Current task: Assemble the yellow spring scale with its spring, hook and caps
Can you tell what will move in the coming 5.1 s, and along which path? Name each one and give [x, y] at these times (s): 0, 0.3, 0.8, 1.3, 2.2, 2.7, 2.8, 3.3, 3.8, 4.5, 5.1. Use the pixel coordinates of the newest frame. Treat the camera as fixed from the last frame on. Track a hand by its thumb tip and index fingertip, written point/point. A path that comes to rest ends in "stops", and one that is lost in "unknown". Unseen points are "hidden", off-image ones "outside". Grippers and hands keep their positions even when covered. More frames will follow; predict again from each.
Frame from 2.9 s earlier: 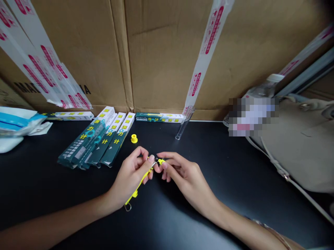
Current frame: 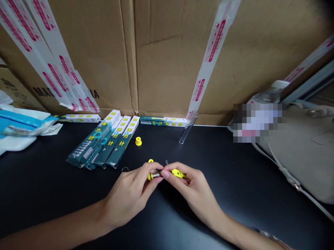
yellow plunger rod with spring and hook: [146, 178] [147, 178] [136, 178] [140, 183] [137, 179] [133, 175] [133, 175] [134, 176] [131, 166] stops
yellow slotted adjusting screw: [178, 174] [178, 175] [172, 177] [171, 169] [173, 176] [170, 180] [168, 181] [169, 183] [176, 199] [174, 200] [167, 189]
left hand: [159, 177]/[162, 170] [157, 177]/[159, 175] [152, 177]/[156, 181] [157, 178]/[157, 175] [152, 181]/[160, 186] [150, 181]/[152, 194] [150, 183]/[152, 194] [151, 187]/[154, 196] [152, 183]/[152, 190] [151, 188]/[152, 193] [149, 184]/[149, 194]
right hand: [162, 172]/[159, 177] [162, 173]/[156, 178] [160, 182]/[155, 179] [174, 170]/[160, 165] [171, 176]/[164, 178] [166, 180]/[163, 183] [166, 182]/[163, 184] [171, 184]/[166, 187] [166, 196]/[163, 189] [173, 204]/[170, 205] [171, 190]/[163, 193]

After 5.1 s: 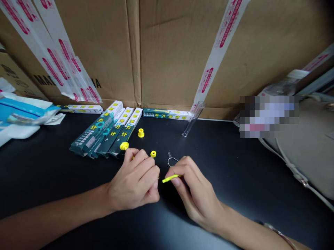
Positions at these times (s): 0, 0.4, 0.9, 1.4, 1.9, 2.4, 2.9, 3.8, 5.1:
yellow plunger rod with spring and hook: [134, 157] [136, 157] [137, 159] [139, 159] [142, 161] [142, 163] [144, 163] [142, 164] [140, 165]
yellow slotted adjusting screw: [171, 178] [170, 175] [167, 181] [167, 183] [168, 186] [168, 190] [169, 192] stops
left hand: [151, 174]/[152, 184] [152, 176]/[153, 185] [153, 179]/[153, 186] [154, 181]/[155, 188] [154, 183]/[155, 191] [155, 185]/[155, 193] [157, 186]/[155, 193] [155, 185]/[156, 192] [153, 186]/[155, 192]
right hand: [174, 179]/[166, 182] [175, 172]/[167, 177] [177, 176]/[168, 183] [175, 176]/[167, 183] [176, 176]/[167, 187] [177, 178]/[168, 191] [181, 180]/[168, 192] [180, 182]/[167, 192] [179, 189]/[165, 190]

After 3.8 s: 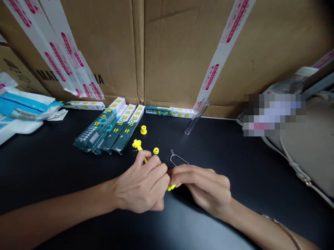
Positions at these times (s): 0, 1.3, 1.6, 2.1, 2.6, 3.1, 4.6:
yellow plunger rod with spring and hook: [146, 160] [143, 161] [143, 160] [140, 156] [147, 159] [148, 162] [149, 167]
yellow slotted adjusting screw: [172, 187] [171, 188] [170, 189] [175, 171] [177, 161] [172, 162] [172, 163]
left hand: [159, 180]/[159, 187] [157, 181]/[158, 187] [159, 183]/[159, 188] [163, 175]/[171, 162] [163, 161]/[164, 165] [164, 163]/[163, 166] [169, 169]/[161, 178]
right hand: [184, 178]/[171, 187] [183, 185]/[170, 185] [186, 186]/[169, 185] [175, 172]/[176, 169] [177, 161]/[174, 159] [174, 164]/[170, 163] [172, 166]/[172, 166]

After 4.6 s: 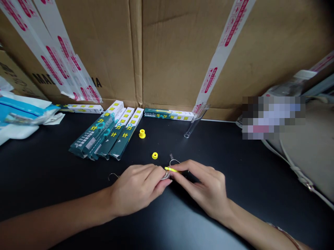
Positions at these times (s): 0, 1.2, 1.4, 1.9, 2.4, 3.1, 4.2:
yellow plunger rod with spring and hook: [147, 175] [151, 172] [147, 171] [152, 169] [157, 171] [156, 170] [167, 169]
yellow slotted adjusting screw: [171, 169] [179, 162] [183, 160] [180, 158] [184, 155] [186, 146] [190, 142]
left hand: [168, 177]/[160, 186] [165, 171]/[164, 166] [158, 182]/[153, 180] [159, 171]/[157, 182] [159, 177]/[155, 190] [170, 180]/[165, 176] [163, 176]/[169, 152]
right hand: [171, 173]/[171, 173] [176, 166]/[175, 161] [180, 162]/[181, 163] [177, 161]/[175, 156] [185, 154]/[178, 145] [188, 145]/[181, 141] [194, 142]/[188, 139]

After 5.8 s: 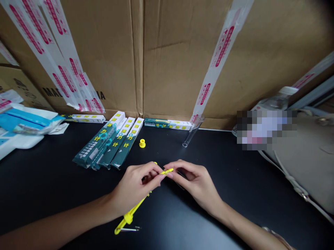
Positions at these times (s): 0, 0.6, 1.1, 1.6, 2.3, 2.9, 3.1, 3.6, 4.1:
yellow plunger rod with spring and hook: [137, 206] [138, 202] [148, 207] [162, 193] [167, 202] [166, 216] [167, 214] [165, 209] [165, 209]
yellow slotted adjusting screw: [167, 172] [166, 173] [170, 170] [180, 161] [176, 168] [170, 177] [170, 176] [167, 167] [167, 168]
clear plastic tube: [193, 132] [193, 132] [193, 132] [193, 132] [159, 125] [153, 143] [153, 143] [148, 139] [153, 143]
left hand: [164, 175]/[163, 180] [167, 180]/[154, 179] [161, 174]/[158, 173] [186, 143]/[181, 128] [167, 123]/[163, 126] [163, 144]/[158, 144] [164, 148]/[160, 146] [158, 139]/[153, 140] [166, 148]/[159, 146]
right hand: [168, 175]/[165, 168] [166, 174]/[164, 172] [171, 172]/[168, 167] [182, 159]/[177, 159] [177, 167]/[170, 162] [169, 176]/[163, 174] [170, 173]/[166, 161] [174, 177]/[168, 153] [175, 177]/[170, 154]

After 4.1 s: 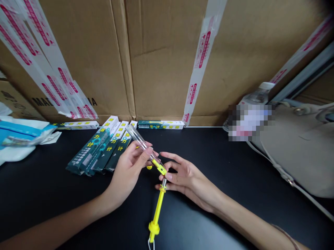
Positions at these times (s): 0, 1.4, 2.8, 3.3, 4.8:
yellow plunger rod with spring and hook: [159, 207] [175, 185] [165, 171] [162, 166] [154, 167]
yellow slotted adjusting screw: [160, 167] [152, 158] [141, 150] [135, 143] [125, 147]
clear plastic tube: [143, 144] [144, 148] [142, 149] [134, 144] [138, 156]
left hand: [155, 148]/[151, 147] [154, 147]/[150, 146] [151, 150]/[148, 149] [146, 143]/[142, 144] [152, 161]/[149, 159]
right hand: [167, 175]/[162, 154] [162, 174]/[167, 162] [163, 175]/[168, 169] [171, 186]/[166, 163] [164, 180]/[164, 180]

